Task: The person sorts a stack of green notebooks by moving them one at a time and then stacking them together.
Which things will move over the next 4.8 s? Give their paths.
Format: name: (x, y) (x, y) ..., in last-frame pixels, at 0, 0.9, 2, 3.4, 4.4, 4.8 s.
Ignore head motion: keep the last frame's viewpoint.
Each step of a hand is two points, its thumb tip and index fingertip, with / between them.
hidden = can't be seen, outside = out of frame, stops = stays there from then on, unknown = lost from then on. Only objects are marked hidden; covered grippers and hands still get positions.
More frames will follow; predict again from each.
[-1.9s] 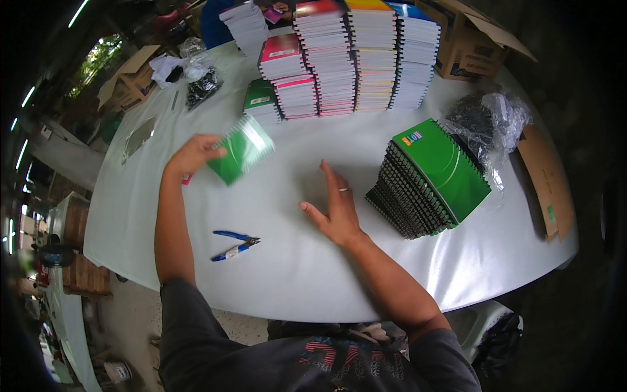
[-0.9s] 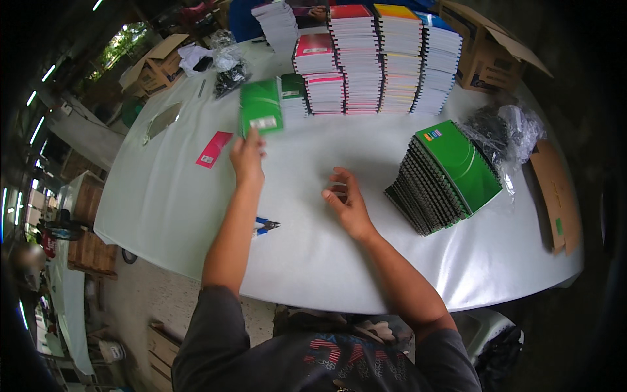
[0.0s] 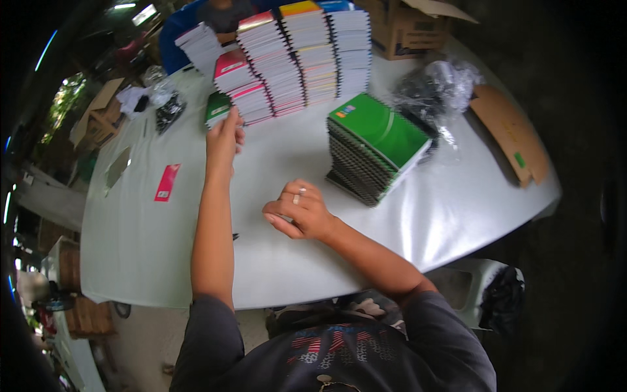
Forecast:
stack of green spiral notebooks: (377, 135) (302, 210) (361, 276) (359, 271) (352, 268) (354, 268)
green spiral notebook: hidden hidden (285, 226) (269, 237) hidden hidden
green spiral notebook: hidden hidden hidden (336, 289) (346, 268) (260, 225)
left hand: (234, 112)/(241, 126) (288, 233)/(299, 203) (281, 229)/(281, 225) (312, 262)/(297, 241) (274, 240)/(249, 221) (262, 230)/(239, 217)
right hand: (276, 210)/(273, 204) (397, 235)/(394, 207) (372, 282)/(365, 260) (366, 281)/(369, 251) (360, 285)/(367, 251) (363, 287)/(364, 255)

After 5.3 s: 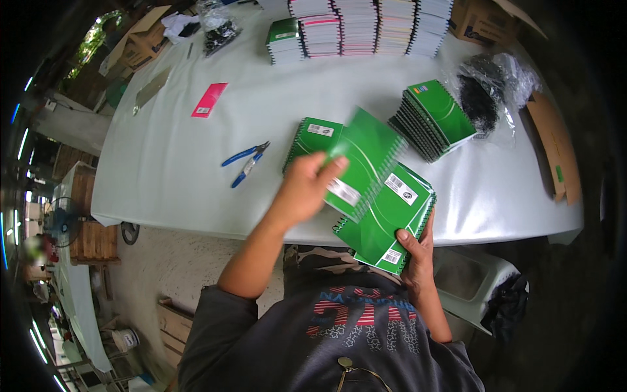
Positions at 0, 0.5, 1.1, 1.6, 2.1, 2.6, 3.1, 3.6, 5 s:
stack of green spiral notebooks: (390, 218) (392, 219) (390, 216) (386, 210) (386, 209) (379, 195) (390, 193) (403, 189) (406, 183)
green spiral notebook: (362, 164) (315, 143) hidden hidden hidden hidden hidden hidden hidden
green spiral notebook: (385, 216) (362, 183) (304, 150) hidden hidden hidden hidden hidden hidden
green spiral notebook: hidden (394, 222) (377, 196) (307, 142) hidden hidden hidden hidden hidden
green spiral notebook: hidden hidden hidden (386, 207) (323, 151) (327, 145) (327, 145) hidden hidden
green spiral notebook: hidden hidden hidden hidden (389, 213) (379, 197) (360, 160) (326, 128) hidden
green spiral notebook: hidden hidden hidden hidden hidden hidden (392, 192) (361, 158) hidden
left hand: (346, 166)/(339, 168) (344, 170)/(332, 163) (369, 201)/(352, 191) (342, 172)/(319, 147) (303, 142)/(284, 132) (349, 168)/(338, 165) (343, 153)/(329, 169) (344, 150)/(331, 155) (302, 145)/(273, 132)
right hand: (399, 232)/(424, 196) (395, 227)/(426, 192) (400, 225)/(416, 192) (398, 223)/(414, 193) (402, 221)/(414, 189) (393, 201)/(401, 175) (395, 201)/(410, 173) (414, 195)/(430, 167) (413, 195)/(427, 169)

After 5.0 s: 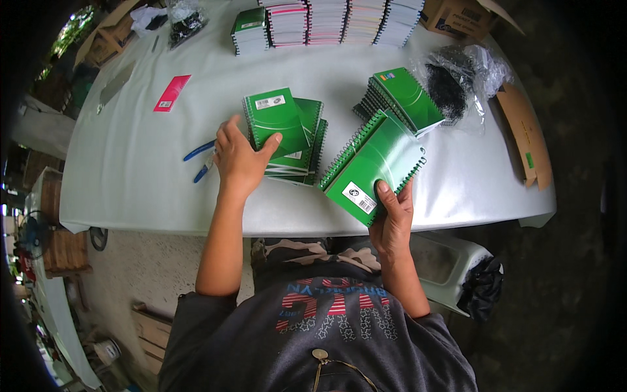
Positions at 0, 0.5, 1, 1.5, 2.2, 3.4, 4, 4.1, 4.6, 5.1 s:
stack of green spiral notebooks: (373, 169) (351, 168) (374, 166) (345, 137) (303, 138) (327, 101) (343, 101) (344, 100) (330, 102) (330, 101)
green spiral notebook: (375, 171) (351, 167) (293, 127) hidden hidden hidden hidden hidden hidden hidden
green spiral notebook: hidden hidden (373, 167) (287, 132) hidden hidden hidden hidden hidden hidden
left hand: (265, 133)/(236, 122) (334, 176)/(309, 147) (312, 150)/(284, 124) (263, 109)/(237, 102) (298, 123)/(292, 107) (327, 143)/(288, 79) (337, 142)/(301, 77) (336, 145)/(300, 77) (334, 147)/(291, 78) (330, 146)/(291, 79)
right hand: (381, 181)/(394, 154) (372, 174)/(373, 150) (389, 176)/(399, 150) (364, 147)/(367, 123) (315, 154)/(325, 118) (332, 138)/(336, 113) (348, 136)/(347, 126) (345, 137)/(344, 125) (342, 139)/(340, 126) (340, 140)/(338, 125)

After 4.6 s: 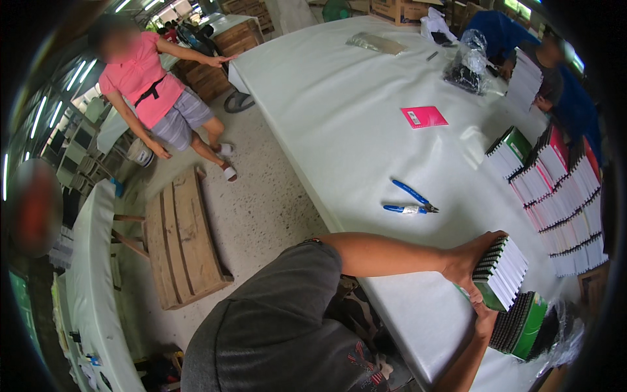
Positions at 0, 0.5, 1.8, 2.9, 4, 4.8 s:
stack of green spiral notebooks: (500, 273) (500, 271) (492, 264) (497, 269) (491, 265) (488, 263)
left hand: (473, 306)/(505, 232) (473, 303)/(504, 232) (470, 291)/(495, 227) (471, 298)/(505, 229) (464, 288)/(498, 245) (457, 286)/(491, 231)
right hand: (474, 298)/(481, 288) (472, 297)/(480, 284) (467, 290)/(511, 260) (465, 300)/(478, 282) (460, 295)/(492, 264) (458, 295)/(499, 262)

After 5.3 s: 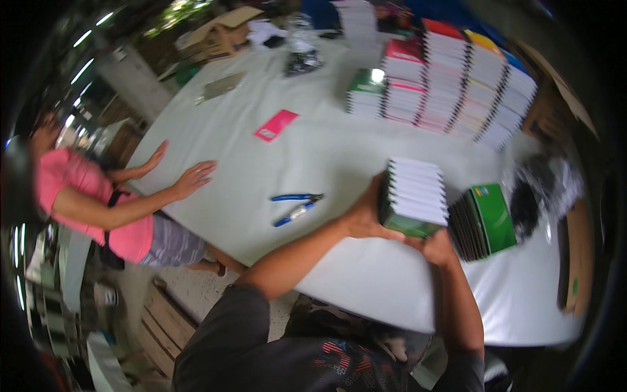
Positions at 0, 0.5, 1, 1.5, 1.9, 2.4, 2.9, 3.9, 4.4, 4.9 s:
stack of green spiral notebooks: (413, 198) (410, 198) (412, 197) (422, 197) (424, 192) (423, 192) (369, 137) (365, 65) (356, 70) (356, 70)
left hand: (398, 239)/(396, 173) (399, 238)/(396, 170) (401, 236)/(401, 174) (393, 217)/(391, 179) (408, 220)/(387, 188) (411, 218)/(379, 187) (352, 148)/(358, 143) (361, 51)/(358, 69) (365, 145)/(362, 149) (379, 177)/(371, 171)
right hand: (400, 240)/(407, 207) (404, 238)/(409, 211) (405, 238)/(411, 206) (422, 221)/(415, 196) (425, 211)/(410, 198) (423, 220)/(411, 201) (424, 214)/(428, 180) (394, 222)/(399, 198) (404, 222)/(406, 198) (398, 227)/(399, 201)

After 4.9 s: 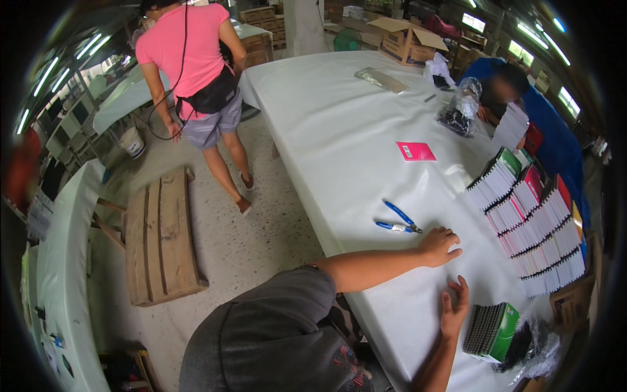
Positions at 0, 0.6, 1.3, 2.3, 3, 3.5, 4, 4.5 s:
left hand: (459, 251)/(455, 243) (459, 256)/(456, 249) (461, 256)/(457, 250) (469, 271)/(465, 266) (466, 275)/(461, 274) (467, 267)/(462, 266) (469, 258)/(460, 258) (469, 257)/(459, 258)
right hand: (444, 294)/(458, 278) (441, 298)/(454, 279) (439, 300)/(451, 282) (439, 301)/(449, 285) (438, 308)/(448, 293) (437, 301)/(447, 284) stops

